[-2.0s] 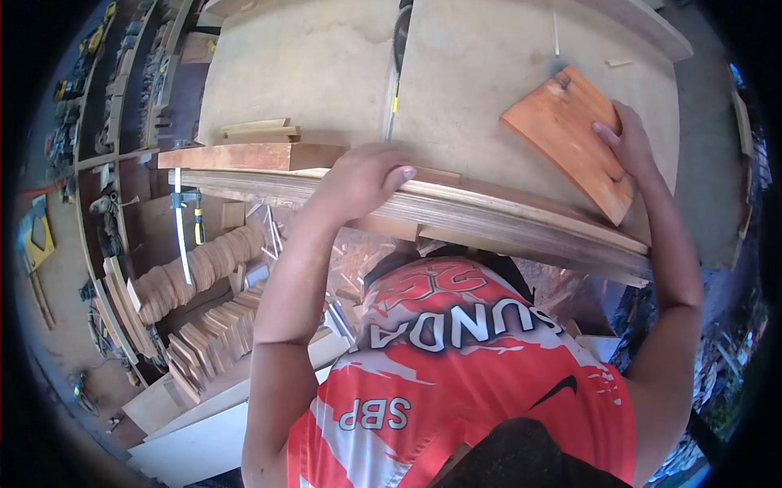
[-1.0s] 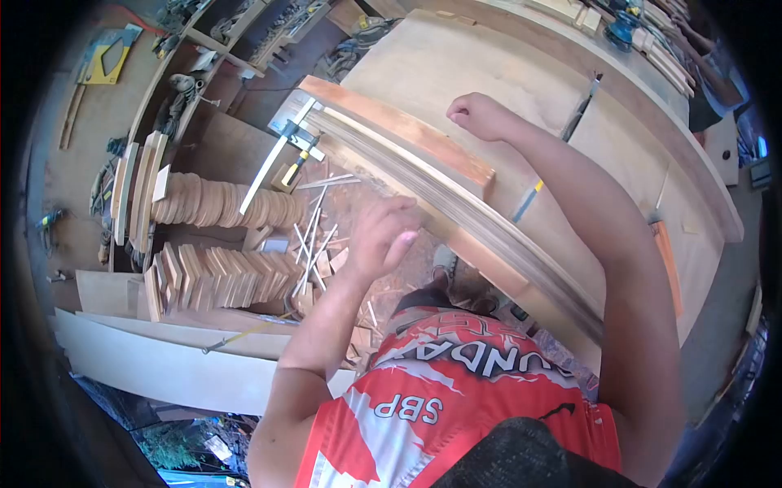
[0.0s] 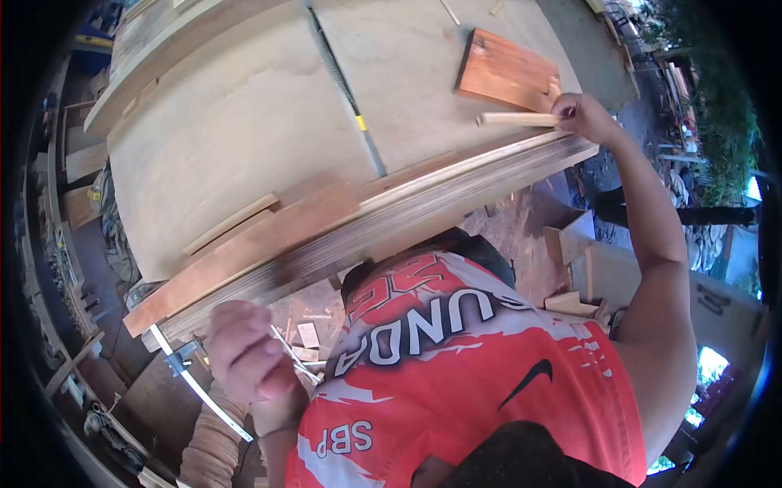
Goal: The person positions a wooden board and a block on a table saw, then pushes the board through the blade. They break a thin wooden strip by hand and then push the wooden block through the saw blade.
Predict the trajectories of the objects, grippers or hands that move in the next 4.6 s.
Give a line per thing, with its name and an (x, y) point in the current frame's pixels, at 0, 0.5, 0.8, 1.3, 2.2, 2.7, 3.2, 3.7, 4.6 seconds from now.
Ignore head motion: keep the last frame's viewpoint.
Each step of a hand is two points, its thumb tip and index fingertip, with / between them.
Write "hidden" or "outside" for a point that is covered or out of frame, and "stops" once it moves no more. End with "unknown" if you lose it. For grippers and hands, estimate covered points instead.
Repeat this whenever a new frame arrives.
orange-brown angled wooden board: (507, 71) (507, 71) (507, 71) (507, 71) (507, 71) (507, 71) (507, 71) (507, 71) (351, 161)
thin wooden strip: (519, 120) (418, 206) (393, 220) (382, 229) (451, 208) (385, 229) (378, 234) (401, 215) (401, 215)
thin wooden strip: (409, 172) (338, 229) (318, 250) (322, 251) (318, 253) (310, 258) (306, 261) (258, 287) (263, 303)
left hand: (280, 396)/(261, 333) (329, 256)/(313, 232) (310, 272)/(301, 261) (304, 268)/(297, 261) (301, 264)/(295, 260) (303, 264)/(296, 261) (303, 264)/(297, 258) (335, 264)/(328, 256) (267, 355)/(264, 350)
right hand: (558, 125)/(557, 115) (474, 201)/(457, 186) (426, 215)/(414, 206) (373, 238)/(369, 229) (503, 198)/(485, 186) (430, 223)/(416, 218) (387, 228)/(389, 226) (371, 215)/(360, 201) (385, 141)/(369, 96)

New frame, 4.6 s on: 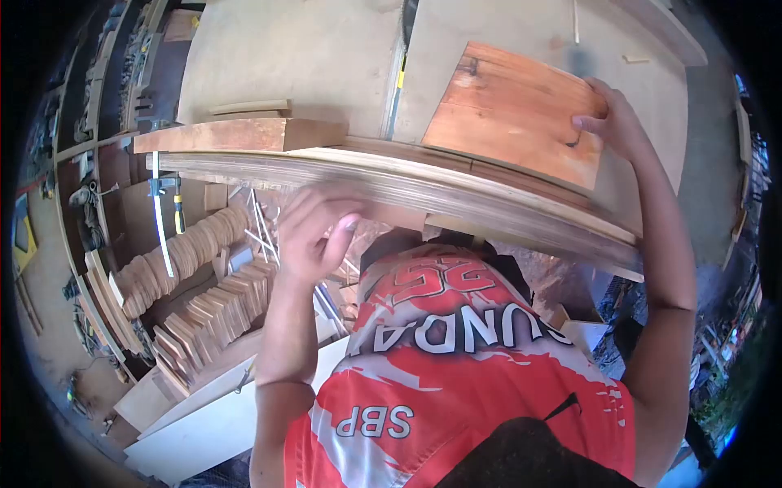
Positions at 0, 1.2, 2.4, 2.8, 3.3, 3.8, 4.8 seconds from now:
orange-brown angled wooden board: (516, 112) (482, 115) (497, 111) (511, 124) (515, 128) (511, 140) (505, 102)
plywood crosscut sled: (415, 85) (415, 85) (415, 85) (415, 85) (475, 74) (479, 96) (440, 96)
left hand: (359, 212)/(358, 205) (367, 162)/(357, 167) (332, 145)/(336, 136) (485, 268)/(480, 269) (522, 215)/(511, 215) (518, 230)/(505, 230) (531, 209)/(508, 198)
right hand: (577, 118)/(583, 79) (520, 113)/(540, 58) (511, 107)/(544, 59) (514, 118)/(543, 64) (518, 127)/(547, 71) (521, 134)/(559, 77) (522, 108)/(544, 54)

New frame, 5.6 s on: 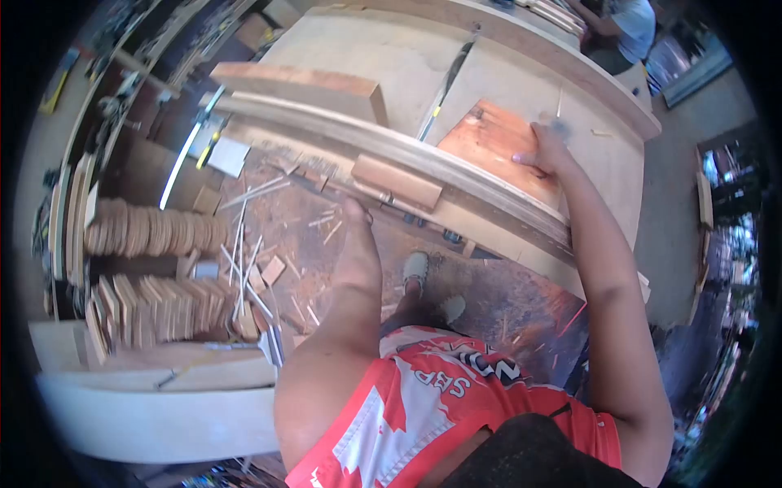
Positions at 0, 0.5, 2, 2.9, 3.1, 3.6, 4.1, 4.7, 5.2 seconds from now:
orange-brown angled wooden board: (499, 146) (510, 144) (570, 132) (570, 132) (570, 132) (570, 132) (570, 132) (569, 176) (513, 142)
thin wooden strip: hidden hidden hidden (434, 151) (423, 143) (416, 141) (423, 147) stops
left hand: (345, 182)/(353, 179) (312, 187)/(312, 191) (315, 70)/(321, 65) stops
right hand: (516, 157)/(534, 122) (522, 129)/(539, 126) (377, 30)/(395, 25) (487, 185)/(477, 180) (469, 173)/(473, 171) (427, 151)/(430, 155) (483, 166)/(492, 166) (599, 186)/(616, 169) (539, 152)/(555, 130)

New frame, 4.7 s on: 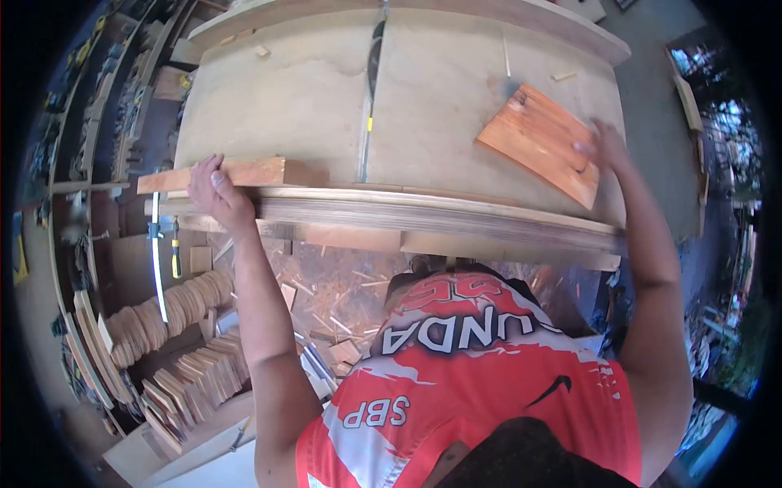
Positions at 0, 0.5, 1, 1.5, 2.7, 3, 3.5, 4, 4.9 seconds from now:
orange-brown angled wooden board: (541, 143) (466, 138) (443, 147) (441, 140) (441, 139) (439, 144) (444, 129) (449, 101) (453, 116)
plywood crosscut sled: (397, 122) (397, 122) (397, 122) (397, 122) (397, 122) (398, 112) (397, 113) (389, 116) (370, 122)
left hand: (216, 169)/(221, 152) (217, 169)/(223, 151) (216, 170)/(221, 151) (212, 180)/(208, 171) (396, 262)/(394, 262) (455, 207)/(447, 212) (462, 213)/(453, 214) (462, 206)/(452, 208) (369, 260)/(373, 255)
right hand: (577, 140)/(593, 114) (500, 129)/(511, 95) (482, 140)/(487, 96) (462, 139)/(475, 96) (458, 140)/(473, 98) (462, 147)/(474, 102) (471, 143)/(485, 95) (472, 131)/(488, 84) (476, 136)/(477, 95)

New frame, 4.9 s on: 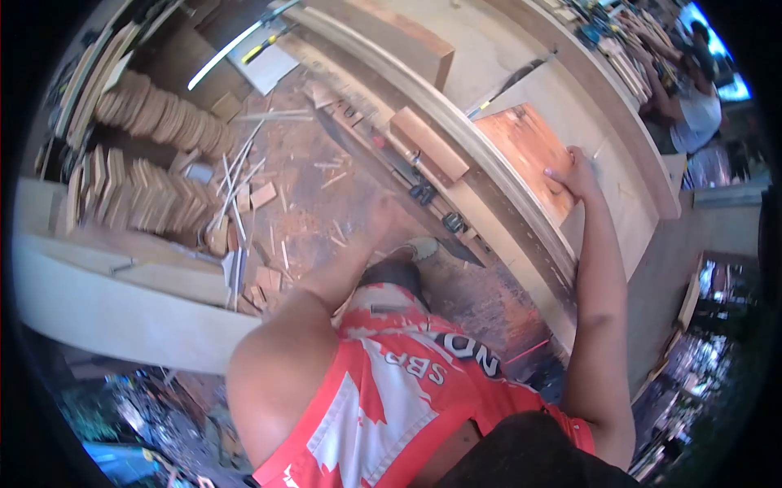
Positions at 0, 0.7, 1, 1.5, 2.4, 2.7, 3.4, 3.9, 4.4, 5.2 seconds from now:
orange-brown angled wooden board: (532, 152) (578, 214) (571, 224) (582, 228) (582, 228) (582, 228) (582, 228) (575, 228) (526, 165) (519, 158)
thin wooden strip: hidden hidden hidden hidden (457, 127) (448, 120) (454, 106) (456, 110) (456, 110) hidden
left hand: (394, 193)/(398, 193) (306, 91)/(311, 94) outside outside/(391, 8) (384, 1)/(391, 9) stops
right hand: (546, 168)/(564, 147) (608, 190)/(609, 201) (584, 184)/(587, 185) (448, 96)/(454, 99) (514, 185)/(508, 175) (500, 174)/(497, 171) (466, 113)/(458, 114) (591, 221)/(610, 208) (544, 155)/(565, 134) (527, 146)/(551, 129)

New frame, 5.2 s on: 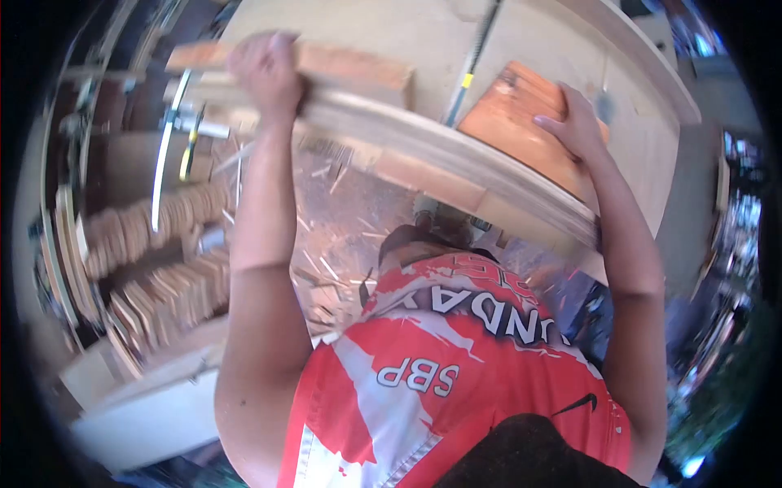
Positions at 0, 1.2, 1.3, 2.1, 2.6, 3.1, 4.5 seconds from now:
orange-brown angled wooden board: (528, 122) (531, 116) (530, 118) (536, 114) (535, 101) (538, 90) (536, 105)
plywood crosscut sled: (462, 83) (462, 83) (462, 83) (539, 101) (529, 78) (505, 61) (515, 59)
left hand: (283, 35)/(293, 37) (376, 152)/(374, 145) (402, 182)/(400, 179) (575, 208)/(564, 209) (574, 208)/(564, 204) (575, 198)/(568, 184) (344, 232)/(346, 226)
right hand: (537, 115)/(556, 80) (543, 131)/(565, 92) (544, 132)/(565, 91) (551, 137)/(572, 92) (557, 131)/(578, 88) (555, 130)/(574, 87) (568, 101)/(585, 96)

